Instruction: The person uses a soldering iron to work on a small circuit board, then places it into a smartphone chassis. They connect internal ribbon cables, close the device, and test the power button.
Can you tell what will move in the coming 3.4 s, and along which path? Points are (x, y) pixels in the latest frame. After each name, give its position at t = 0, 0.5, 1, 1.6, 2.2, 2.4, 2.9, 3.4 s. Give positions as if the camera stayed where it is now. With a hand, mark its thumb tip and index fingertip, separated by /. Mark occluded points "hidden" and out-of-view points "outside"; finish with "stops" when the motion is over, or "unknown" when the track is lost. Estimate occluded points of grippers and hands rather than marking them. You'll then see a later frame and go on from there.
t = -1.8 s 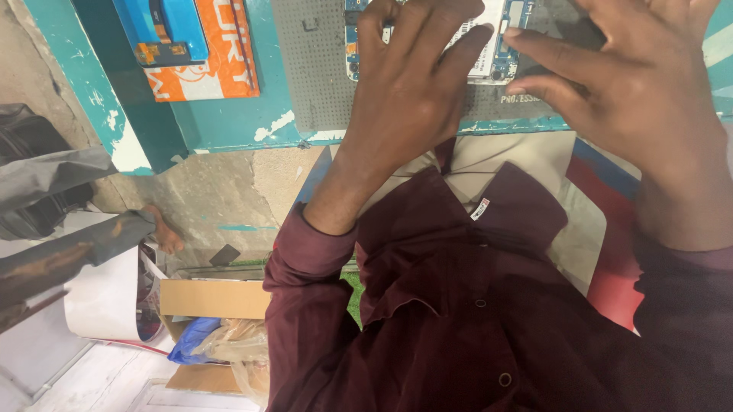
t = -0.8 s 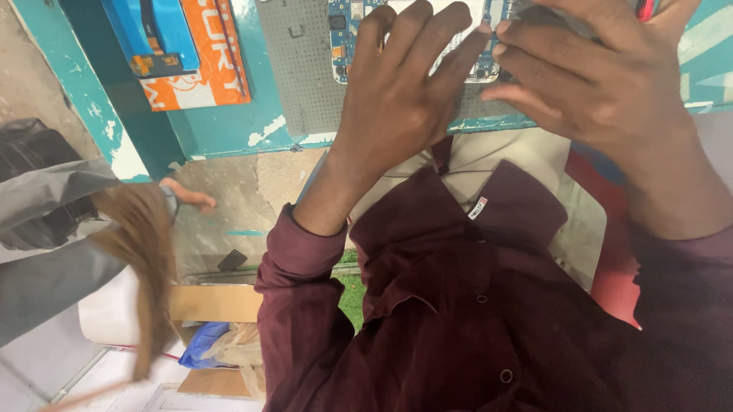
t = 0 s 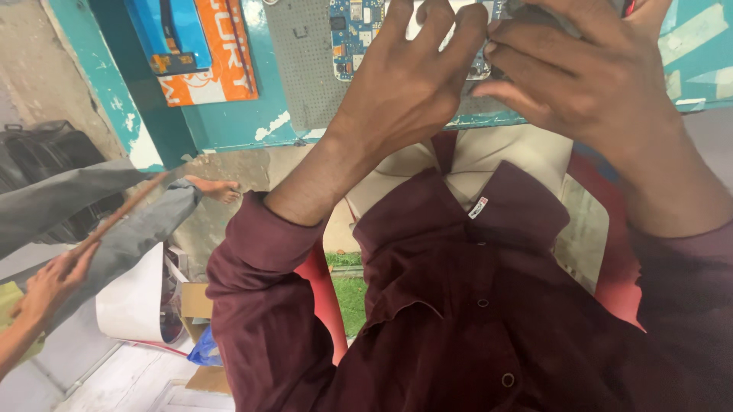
left hand: (442, 66)/(441, 34) (432, 70)/(455, 28) (443, 82)/(452, 41) (445, 83)/(452, 43) (445, 83)/(455, 45) (449, 87)/(467, 48) stops
right hand: (508, 91)/(520, 61) (510, 100)/(524, 41) (510, 102)/(518, 45) (516, 103)/(521, 50) (518, 111)/(522, 66) (518, 112)/(523, 70) (518, 100)/(533, 49) (513, 97)/(525, 48)

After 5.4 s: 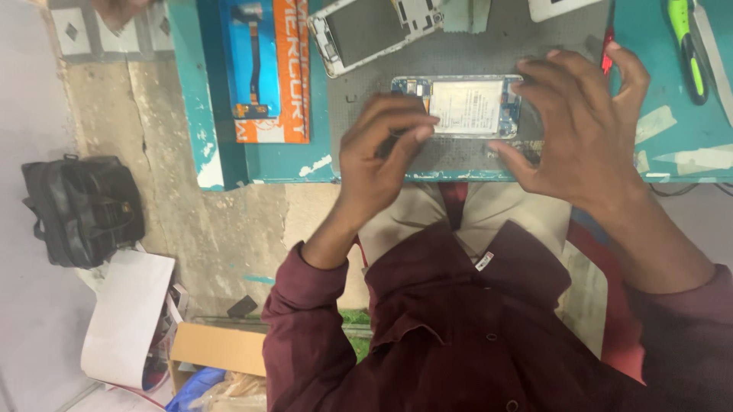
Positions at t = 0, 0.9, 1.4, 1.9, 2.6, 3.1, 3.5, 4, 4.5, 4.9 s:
thin black antenna cable: hidden hidden hidden hidden (473, 132) (475, 140) (479, 129) (483, 81) (476, 88) (474, 91)
left hand: (426, 128)/(428, 116) (426, 147)/(430, 139) (424, 145)/(427, 139) (425, 147)/(426, 141) (443, 135)/(444, 122) (451, 151)/(454, 137) (444, 139)/(449, 117) (402, 98)/(404, 71) (416, 104)/(413, 68) (421, 105)/(417, 72)
right hand: (494, 140)/(525, 90) (634, 270)/(694, 260) (654, 277)/(716, 264) (649, 277)/(710, 261) (466, 164)/(490, 124) (479, 151)/(494, 139) (507, 127)/(516, 121) (536, 112)/(537, 98) (533, 118)/(526, 106) (525, 108)/(520, 117)

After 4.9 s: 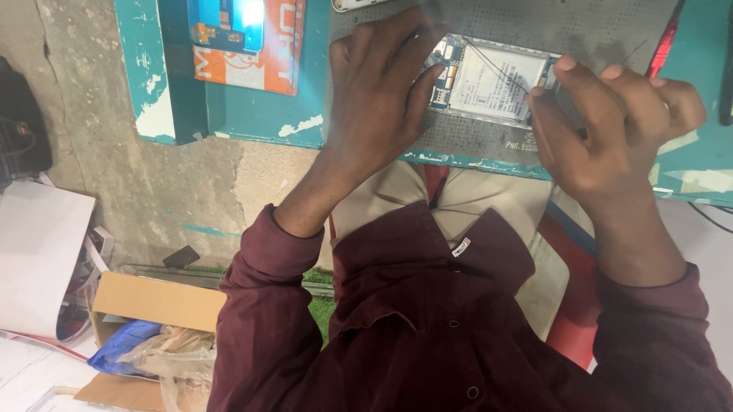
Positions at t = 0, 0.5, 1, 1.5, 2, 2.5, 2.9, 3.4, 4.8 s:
thin black antenna cable: (496, 66) (488, 106) (488, 109) (488, 107) (496, 98) (503, 161) (507, 161) (501, 125) (491, 47)
left hand: (435, 71)/(441, 28) (453, 108)/(460, 83) (451, 107)/(450, 96) (446, 106)/(448, 95) (446, 100)/(449, 90) (493, 174)/(495, 156) (503, 174)/(501, 158) (492, 152)/(496, 131) (442, 94)/(438, 39)
right hand: (548, 97)/(540, 107) (549, 137)/(536, 130) (522, 134)/(571, 95) (538, 137)/(568, 95) (579, 110)/(583, 88) (510, 175)/(534, 144) (505, 169)/(519, 154) (527, 132)/(541, 121) (526, 37)/(530, 31)

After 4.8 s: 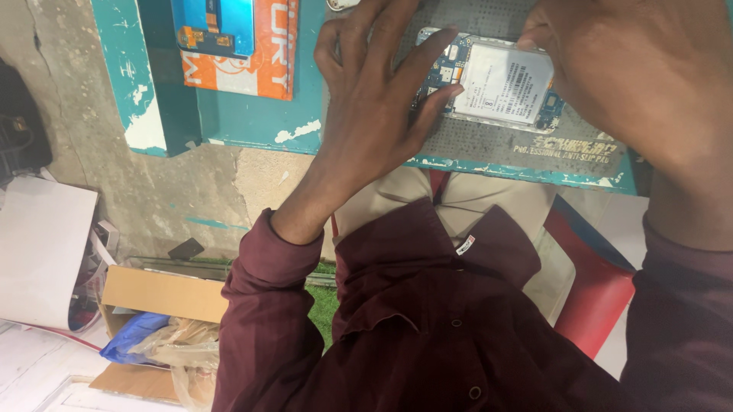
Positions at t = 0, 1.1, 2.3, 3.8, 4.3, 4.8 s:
opened smartphone chassis with blue board and white battery: (487, 80) (485, 79) (485, 83) (486, 81) (488, 81) (503, 73)
left hand: (449, 94)/(445, 36) (447, 91)/(439, 52) (422, 72)/(436, 37) (474, 123)/(435, 20) (474, 122)/(439, 26) (476, 123)/(439, 26)
right hand: (541, 32)/(546, 26) (550, 27)/(543, 28) (519, 54)/(534, 47) unknown

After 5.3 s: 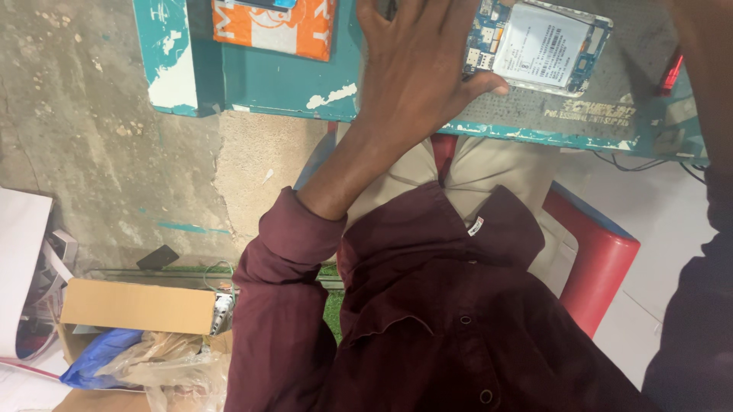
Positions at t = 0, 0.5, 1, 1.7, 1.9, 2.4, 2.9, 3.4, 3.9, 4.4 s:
left hand: (502, 92)/outside (502, 86)/outside (491, 24)/outside (506, 38)/(511, 6) (505, 41)/(506, 10) (483, 38)/(501, 9) (477, 38)/(497, 13) (477, 39)/(492, 14) stops
right hand: (528, 14)/outside (581, 24)/(603, 5) (571, 19)/(581, 6) (575, 20)/(578, 8) (579, 16)/(571, 17) (633, 17)/(584, 19) (650, 30)/(604, 17) (648, 26)/(608, 20) (663, 25)/(623, 18) (666, 25)/(621, 17)

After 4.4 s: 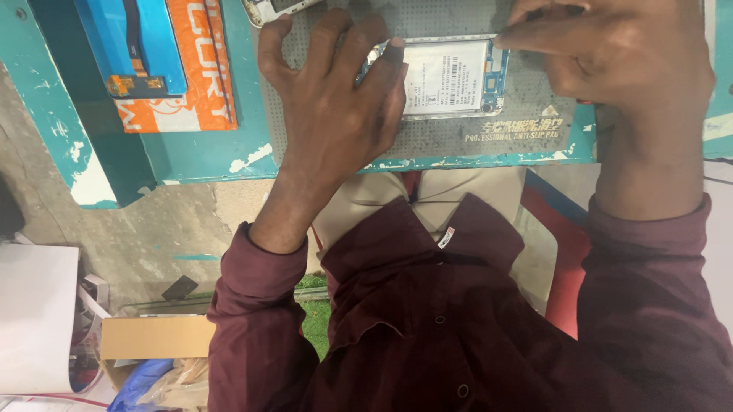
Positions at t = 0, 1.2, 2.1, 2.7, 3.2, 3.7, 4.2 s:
left hand: (385, 75)/(387, 53) (429, 133)/(416, 46) (420, 113)/(425, 72) (419, 108)/(425, 71) (418, 106)/(423, 69) (420, 105)/(421, 69) (419, 104)/(418, 58)
right hand: (570, 34)/(520, 34) (538, 26)/(538, 9) (513, 69)/(501, 58) (502, 69)/(495, 62) (507, 63)/(494, 59) (507, 59)/(493, 57) (510, 48)/(500, 45)

